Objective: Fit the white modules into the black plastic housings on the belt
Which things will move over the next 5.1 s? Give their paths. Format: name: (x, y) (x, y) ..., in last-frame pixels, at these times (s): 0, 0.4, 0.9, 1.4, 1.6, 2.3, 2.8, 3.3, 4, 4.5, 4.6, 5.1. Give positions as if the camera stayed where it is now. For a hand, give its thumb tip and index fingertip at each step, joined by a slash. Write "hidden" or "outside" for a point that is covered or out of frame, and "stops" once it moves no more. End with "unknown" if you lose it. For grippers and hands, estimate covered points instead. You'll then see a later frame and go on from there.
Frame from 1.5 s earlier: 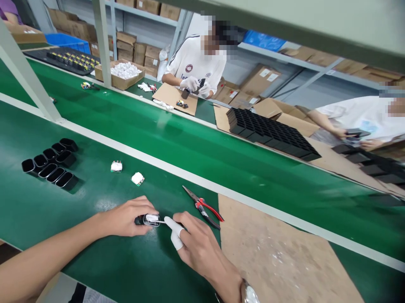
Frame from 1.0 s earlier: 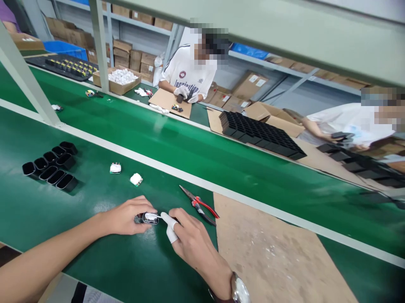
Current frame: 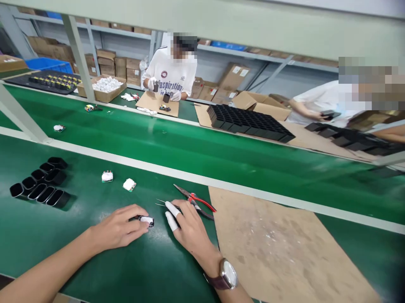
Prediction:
black housing with white module: (145, 221) (159, 221) (168, 232) (163, 243) (158, 242) (165, 222) (177, 222) (142, 147) (165, 161) stops
metal tweezers: (163, 204) (176, 206) (176, 206) (176, 206) (176, 206) (176, 206) (171, 199) (173, 197) (175, 199) (182, 215) stops
white module: (58, 128) (58, 128) (58, 128) (58, 128) (58, 128) (58, 128) (58, 128) (58, 128) (159, 209) (141, 222) (139, 220) (146, 232)
black plastic housing: (58, 199) (58, 199) (58, 199) (58, 199) (58, 199) (58, 199) (58, 199) (58, 199) (58, 199) (58, 199) (57, 199) (130, 212)
left hand: (145, 229)/(148, 228) (145, 229)/(148, 218) (144, 229)/(151, 228) (147, 229)/(149, 218) (147, 230)/(149, 218) (145, 209)/(141, 208) (149, 202)/(142, 205) (139, 149)/(138, 139) (147, 206)/(162, 195) (60, 207)/(55, 204) (64, 208)/(59, 209) (138, 222)/(135, 222)
right hand: (171, 213)/(165, 203) (159, 229)/(153, 217) (161, 231)/(158, 216) (159, 234)/(148, 225) (159, 233)/(149, 223) (168, 218)/(164, 206) (184, 213)/(175, 205) (185, 212)/(176, 202) (180, 214)/(172, 205) (151, 221)/(140, 209) (148, 219)/(138, 208) (154, 225)/(147, 210)

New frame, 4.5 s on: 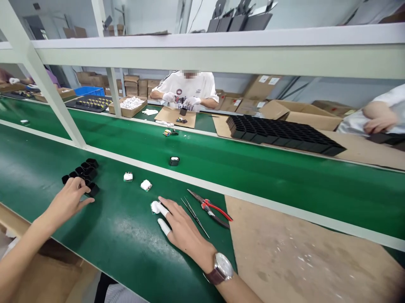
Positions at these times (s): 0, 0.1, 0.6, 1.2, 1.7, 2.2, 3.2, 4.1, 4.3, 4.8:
metal tweezers: (196, 217) (196, 217) (196, 217) (196, 217) (196, 217) (196, 217) (196, 217) (196, 217) (196, 217) (186, 200)
white module: (155, 207) (152, 206) (156, 213) (164, 203) (173, 201) (160, 207) (158, 209) (161, 207) (160, 208) (153, 174)
black plastic housing: (92, 190) (92, 188) (145, 203) (154, 204) (148, 210) (154, 216) (154, 219) (157, 214) (157, 212) (157, 200)
left hand: (94, 194)/(90, 193) (97, 195)/(92, 196) (152, 214)/(150, 214) (154, 218)/(161, 194) (154, 226)/(158, 206) (163, 220)/(159, 209) (163, 223)/(160, 213) (156, 220)/(160, 219) (157, 221)/(160, 221) (155, 196)/(151, 198)
right hand: (164, 217)/(155, 204) (161, 215)/(153, 204) (166, 222)/(161, 207) (173, 222)/(164, 203) (176, 219)/(175, 204) (168, 226)/(166, 210) (165, 227)/(162, 207) (167, 222)/(158, 208) (166, 222)/(158, 210) (199, 214)/(188, 201)

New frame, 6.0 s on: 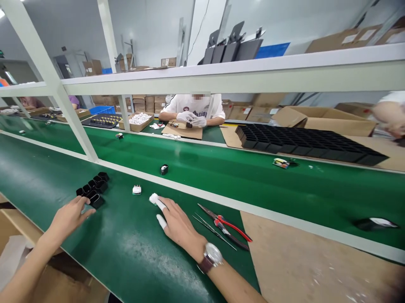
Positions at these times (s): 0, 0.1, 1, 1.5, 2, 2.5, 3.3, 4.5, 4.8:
metal tweezers: (214, 231) (214, 231) (214, 231) (214, 231) (214, 231) (214, 231) (214, 231) (182, 229) (178, 232)
white module: (154, 199) (153, 199) (178, 228) (178, 224) (177, 224) (173, 224) (169, 225) (173, 221) (173, 220)
black plastic housing: (97, 201) (95, 202) (157, 215) (161, 214) (164, 222) (163, 223) (165, 224) (171, 221) (170, 220)
left hand: (93, 207)/(89, 204) (92, 206)/(90, 202) (166, 231)/(161, 214) (162, 227)/(166, 203) (167, 241)/(170, 220) (168, 237)/(171, 219) (169, 239)/(173, 224) (168, 234)/(169, 223) (168, 235)/(169, 222)
right hand: (163, 214)/(155, 202) (159, 209)/(150, 198) (185, 235)/(177, 220) (186, 231)/(182, 217) (184, 235)/(180, 218) (179, 238)/(176, 219) (174, 242)/(172, 236) (198, 235)/(189, 233) (191, 236)/(182, 236)

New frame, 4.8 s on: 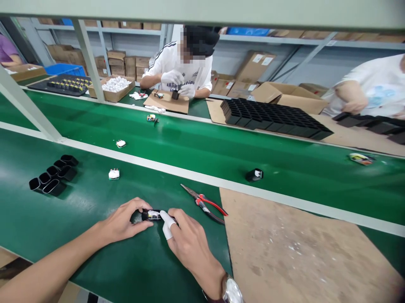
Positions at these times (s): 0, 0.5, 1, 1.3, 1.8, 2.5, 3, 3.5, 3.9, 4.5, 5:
metal tweezers: (159, 213) (159, 214) (160, 216) (159, 215) (164, 208) (167, 201) (185, 189) (184, 191) (194, 207) stops
white module: (154, 214) (153, 215) (155, 219) (156, 218) (158, 220) (160, 161) (174, 155) stops
black plastic housing: (151, 215) (149, 217) (151, 220) (151, 220) (154, 221) (159, 163) (174, 158) stops
white module: (121, 143) (121, 143) (121, 143) (121, 143) (121, 143) (121, 143) (190, 157) (175, 208) (162, 224) (160, 220) (168, 214)
black plastic housing: (54, 188) (54, 188) (54, 188) (54, 188) (54, 188) (54, 188) (54, 188) (54, 188) (55, 190) (135, 200) (145, 202)
left hand: (149, 223)/(150, 209) (149, 224)/(150, 210) (149, 225)/(154, 216) (148, 224)/(151, 212) (149, 226)/(154, 218) (142, 161)/(141, 162) (178, 163)/(182, 151) (166, 204)/(174, 187) (66, 191)/(59, 182) (143, 210)/(135, 211) (148, 216)/(151, 190)
right hand: (173, 222)/(164, 222) (172, 223)/(162, 222) (176, 226)/(169, 234) (174, 224)/(167, 230) (180, 218)/(170, 218) (183, 213)/(174, 202) (194, 205)/(186, 196) (191, 209)/(180, 198) (168, 221)/(156, 209) (170, 219)/(159, 208) (169, 215)/(163, 202)

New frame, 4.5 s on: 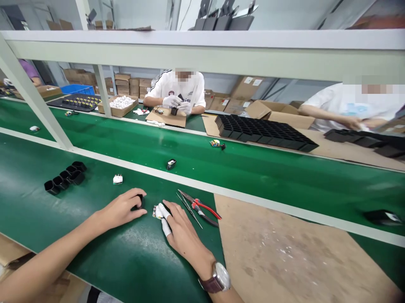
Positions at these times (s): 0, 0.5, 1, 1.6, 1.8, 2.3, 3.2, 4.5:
metal tweezers: (190, 210) (190, 210) (190, 210) (190, 210) (190, 210) (190, 210) (182, 196) (160, 213)
white module: (158, 211) (164, 203) (159, 198) (153, 202) (151, 201) (151, 202) (150, 208) (151, 208)
black plastic housing: (137, 202) (146, 203) (141, 212) (145, 212) (145, 212) (146, 214) stops
left hand: (144, 209)/(136, 210) (148, 216)/(151, 192) (145, 230)/(153, 198) (146, 217)/(156, 203) (145, 216)/(156, 203) (147, 219)/(157, 207) (149, 224)/(157, 206) (153, 229)/(160, 208)
right hand: (168, 219)/(158, 209) (166, 214)/(162, 202) (165, 215)/(163, 201) (162, 223)/(159, 206) (161, 222)/(157, 205) (160, 222)/(156, 205) (190, 211)/(182, 207) (173, 221)/(165, 222)

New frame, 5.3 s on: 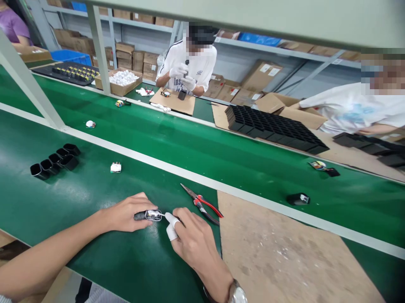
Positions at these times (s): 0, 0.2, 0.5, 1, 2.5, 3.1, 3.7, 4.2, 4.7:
metal tweezers: (163, 215) (165, 214) (167, 215) (176, 200) (217, 209) (220, 257) stops
white module: (153, 215) (155, 215) (158, 216) (165, 217) (172, 150) stops
black plastic housing: (147, 215) (149, 216) (152, 217) (162, 217) (171, 152) stops
white module: (90, 124) (90, 124) (90, 124) (90, 124) (129, 138) (144, 204) stops
black plastic housing: (38, 171) (38, 171) (38, 171) (38, 171) (38, 171) (38, 171) (47, 177) (58, 187) (95, 198)
bunch of black plastic housings: (61, 158) (61, 158) (61, 158) (61, 158) (61, 158) (61, 158) (68, 161) (78, 169) (78, 169)
left hand: (153, 222)/(162, 210) (152, 222)/(161, 210) (152, 222)/(161, 211) (151, 221)/(161, 215) (140, 140)/(137, 135) (104, 172)/(102, 155) (41, 129)/(78, 140) (62, 171)/(62, 155) (96, 196)/(109, 191)
right hand: (177, 222)/(168, 222) (178, 220)/(171, 222) (178, 221)/(171, 227) (183, 209)/(177, 201) (188, 204)/(181, 194) (172, 212)/(163, 204) (164, 213)/(156, 204) (162, 214)/(157, 205) (148, 216)/(143, 203)

